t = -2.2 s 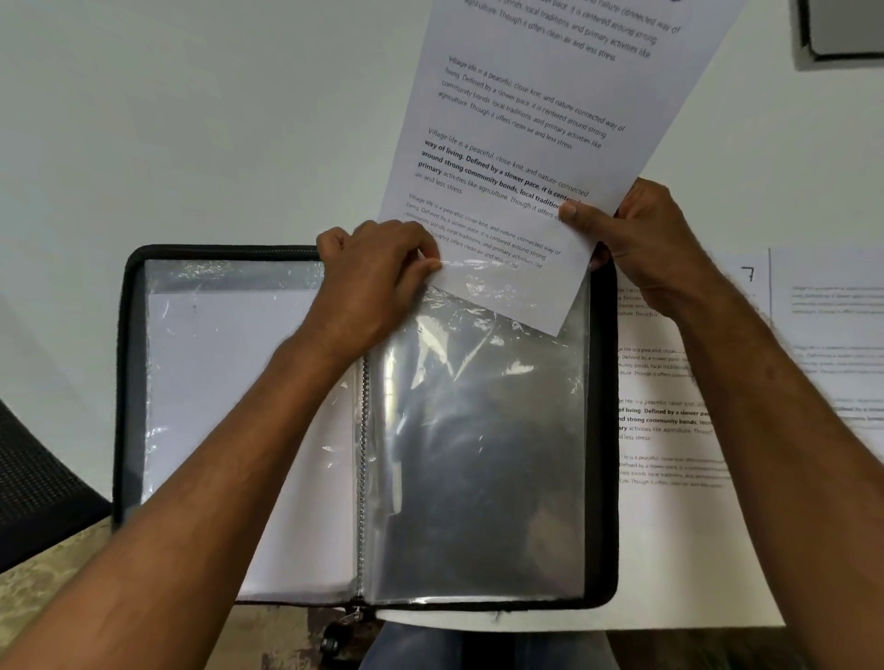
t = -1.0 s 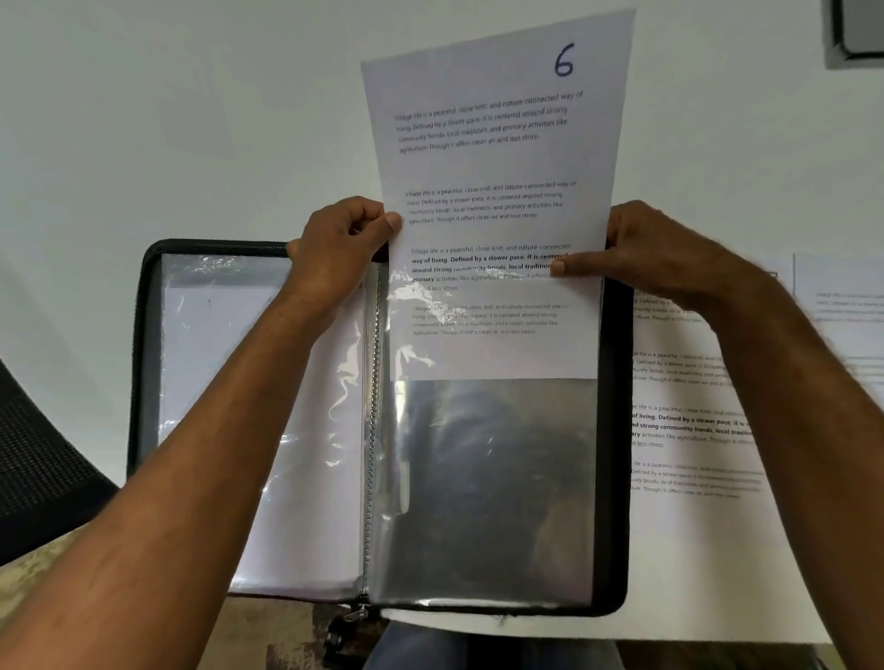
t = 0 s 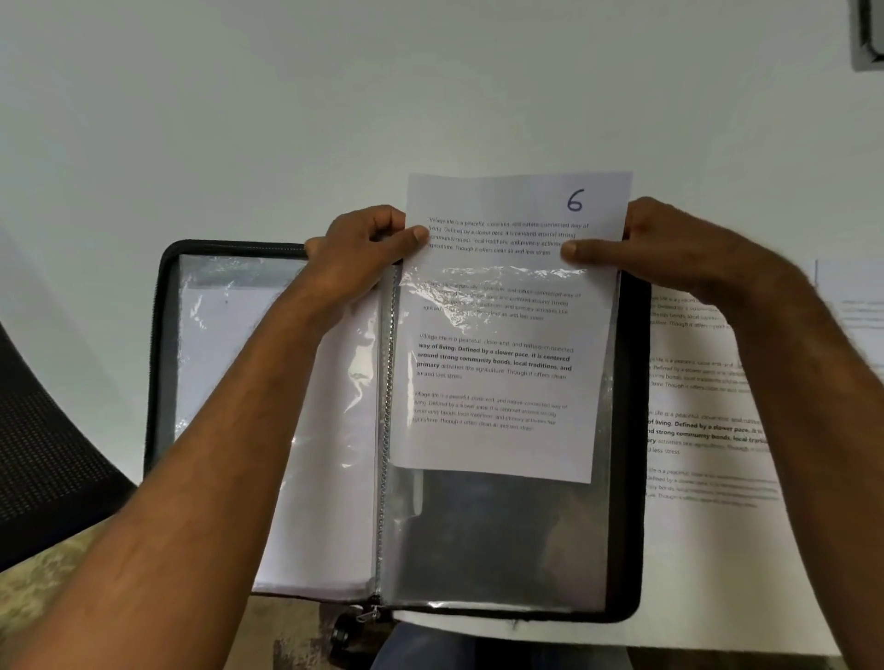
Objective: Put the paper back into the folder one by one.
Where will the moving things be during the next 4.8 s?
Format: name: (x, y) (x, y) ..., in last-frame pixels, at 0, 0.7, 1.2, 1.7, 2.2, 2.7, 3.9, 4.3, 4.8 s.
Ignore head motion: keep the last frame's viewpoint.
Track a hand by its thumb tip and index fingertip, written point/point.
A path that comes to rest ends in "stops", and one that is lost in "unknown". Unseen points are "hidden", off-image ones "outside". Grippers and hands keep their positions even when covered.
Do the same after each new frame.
printed sheet numbered 6: (506, 329) (505, 397) (501, 423) (499, 447) (503, 450) (491, 455) (285, 426) stops
clear plastic sleeve: (500, 439) (500, 439) (499, 436) (499, 436) (505, 433) (495, 439) (294, 413) (297, 399) (270, 418)
left hand: (429, 224)/(414, 247) (437, 244)/(433, 235) (443, 254)/(427, 268) (456, 276)/(428, 281) (457, 288)/(425, 277) (437, 403)/(402, 337) (204, 419)/(181, 404) (293, 414)/(258, 371) (552, 399)/(539, 340)
right hand: (564, 249)/(557, 247) (556, 275)/(561, 288) (548, 282)/(561, 299) (544, 304)/(569, 311) (576, 334)/(618, 278) (539, 431)/(526, 432) (284, 505)/(269, 455) (375, 434)/(351, 403) (632, 387)/(638, 343)

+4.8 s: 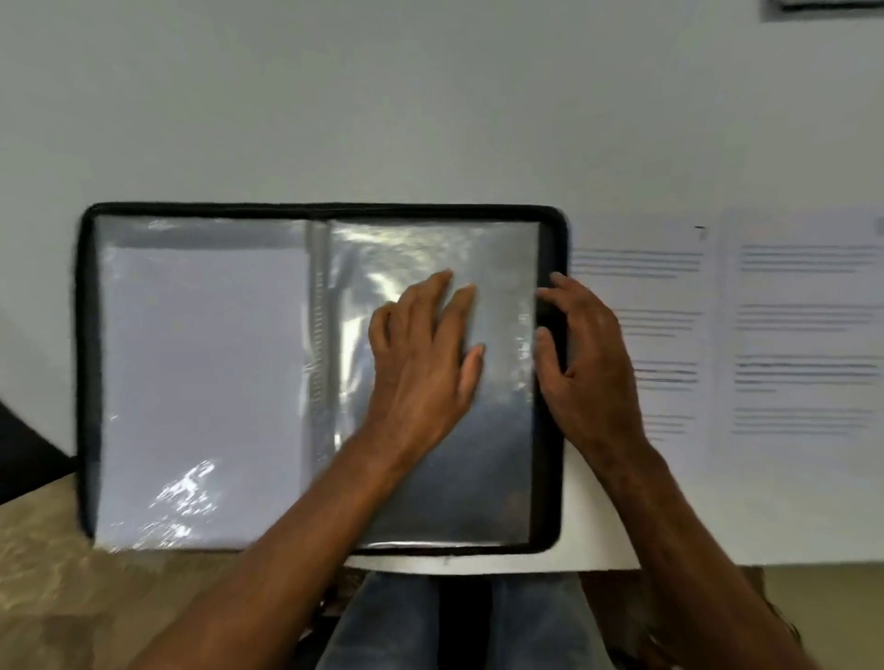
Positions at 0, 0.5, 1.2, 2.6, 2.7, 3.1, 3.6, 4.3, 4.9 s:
printed sheet numbered 7: (652, 345) (652, 345) (634, 358) (668, 344) (685, 336) (740, 283) (564, 262) (619, 175) (630, 94)
left hand: (481, 347)/(468, 291) (607, 304)/(593, 239) (610, 296)/(590, 229) (607, 284)/(589, 221) (608, 281)/(588, 218) (635, 260)/(601, 232) (444, 248)/(459, 266) (391, 286)/(398, 246) (420, 279)/(406, 247)
right hand: (554, 332)/(559, 290) (658, 285)/(741, 205) (650, 297)/(682, 237) (764, 301)/(765, 292) (789, 293)/(790, 281) (848, 288)/(855, 266) (622, 311)/(623, 294) (631, 258)/(635, 250) (618, 195)/(608, 192)

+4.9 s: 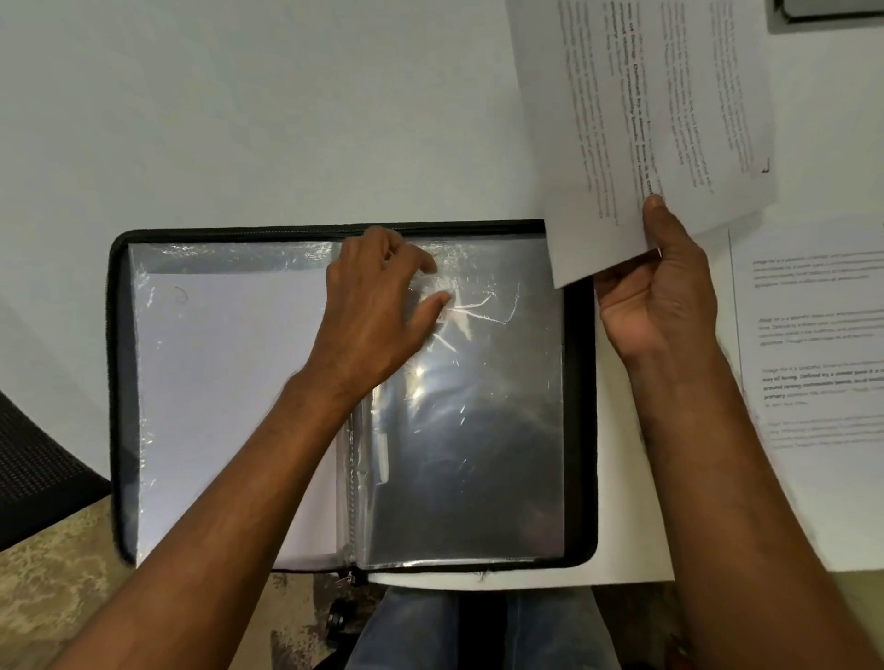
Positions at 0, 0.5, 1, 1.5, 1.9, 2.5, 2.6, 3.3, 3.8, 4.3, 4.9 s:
printed sheet numbered 7: (642, 110) (617, 71) (546, 67) (505, 101) (511, 118) (507, 110) (510, 111) (462, 185) (456, 232) (454, 274) (461, 314)
left hand: (442, 297)/(427, 266) (433, 267)/(434, 272) (437, 254)/(439, 260) (441, 241)/(444, 247) (422, 244)/(409, 246) (351, 208)/(359, 211) (360, 211)/(362, 221) (374, 191)/(370, 217) (373, 187)/(368, 217) (380, 194)/(368, 225) (391, 220)/(362, 238)
right hand: (637, 209)/(624, 205) (603, 159)/(613, 157) (556, 160)/(572, 139) (548, 177)/(555, 148) (552, 183)/(550, 161) (551, 177)/(549, 156) (551, 177)/(550, 156) (529, 219)/(509, 197) (511, 198)/(502, 198) (507, 192)/(498, 188) (492, 176)/(489, 181)

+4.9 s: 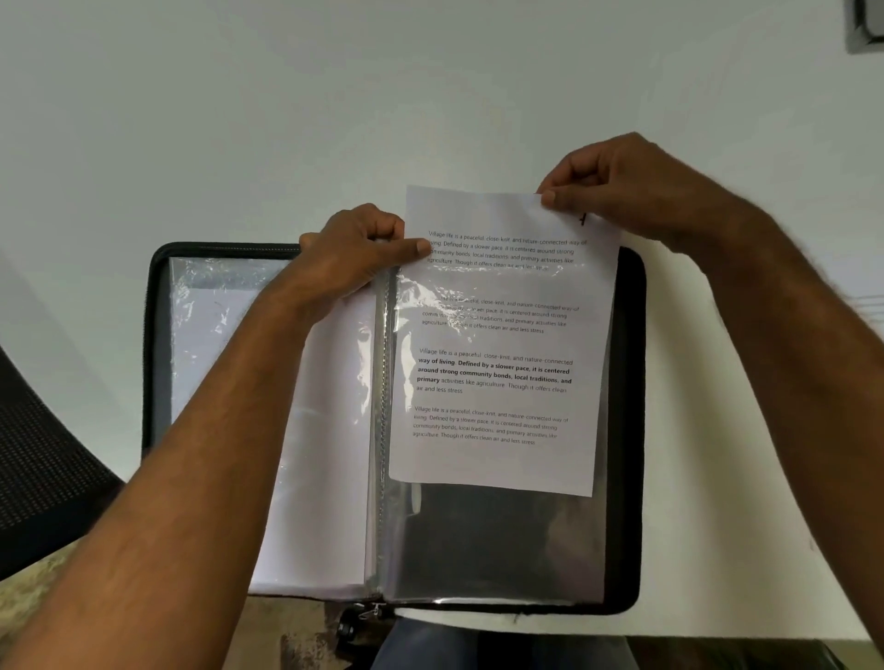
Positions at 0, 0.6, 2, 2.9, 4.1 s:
printed sheet numbered 7: (504, 343) (490, 404) (495, 443) (504, 448) (242, 455)
clear plastic sleeve: (500, 431) (493, 427) (500, 427) (506, 429) (258, 435)
left hand: (438, 243)/(404, 259) (426, 232)/(424, 235) (424, 233)/(415, 255) (445, 353)/(407, 288) (158, 409)/(193, 385)
right hand: (545, 200)/(540, 205) (517, 267)/(521, 275) (505, 343)/(513, 327) (571, 376)/(597, 328) (248, 526)/(254, 453)

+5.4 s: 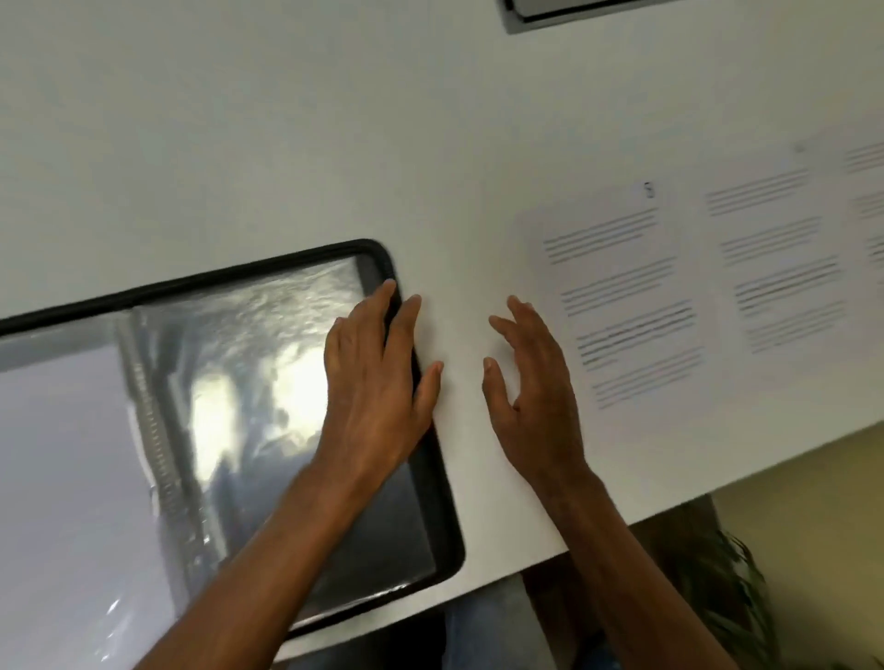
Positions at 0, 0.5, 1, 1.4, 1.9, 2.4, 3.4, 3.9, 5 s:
printed sheet numbered 8: (624, 304) (624, 304) (603, 312) (623, 299) (581, 314) (484, 326) (343, 355) (403, 247) (379, 93)
left hand: (440, 361)/(413, 301) (568, 266)/(527, 211) (583, 235)/(539, 212) (615, 225)/(571, 203) (548, 274)/(473, 223) (432, 294)/(442, 266) (256, 332)/(273, 308) (224, 353)/(205, 311) (234, 303)/(234, 288)
right hand: (499, 358)/(507, 316) (627, 297)/(677, 259) (623, 293)/(670, 256) (633, 287)/(672, 253) (620, 290)/(652, 262) (549, 301)/(599, 261) (378, 345)/(380, 332) (427, 284)/(430, 265) (372, 177)/(398, 170)

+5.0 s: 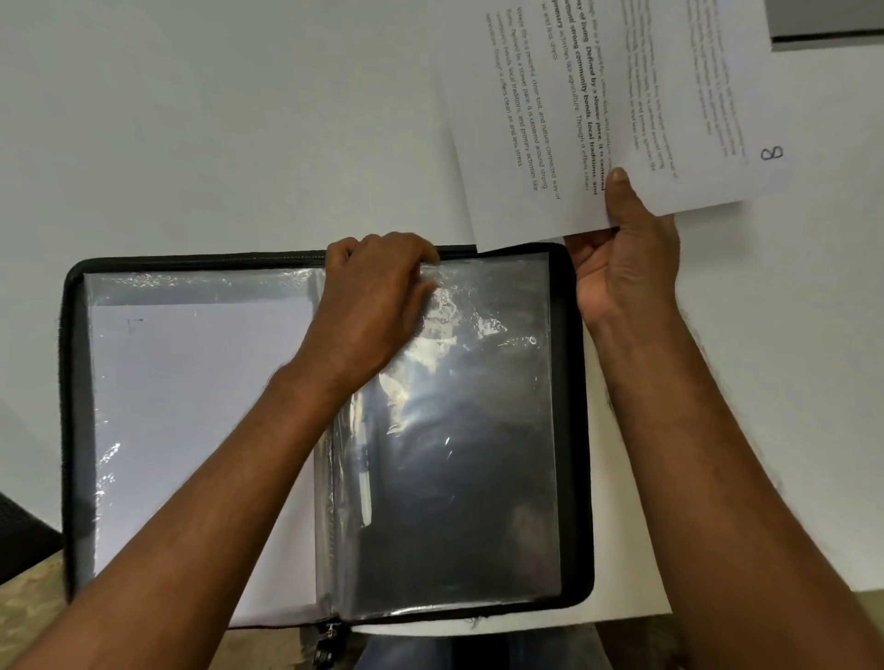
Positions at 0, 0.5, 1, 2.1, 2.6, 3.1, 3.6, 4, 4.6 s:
printed sheet numbered 8: (608, 97) (559, 104) (483, 144) (492, 144) (487, 144) (482, 158) (449, 206) (447, 237) (442, 299)
left hand: (429, 282)/(432, 267) (428, 282)/(432, 287) (427, 271)/(436, 274) (336, 233)/(343, 220) (341, 239)/(347, 249) (353, 251)/(347, 259) (356, 222)/(348, 245) (362, 237)/(343, 258) (357, 225)/(351, 242)
right hand: (596, 182)/(609, 178) (553, 176)/(572, 154) (525, 203)/(527, 176) (537, 197)/(530, 171) (541, 193)/(537, 161) (533, 188)/(533, 154) (509, 219)/(494, 190) (502, 201)/(491, 196) (493, 219)/(481, 222)

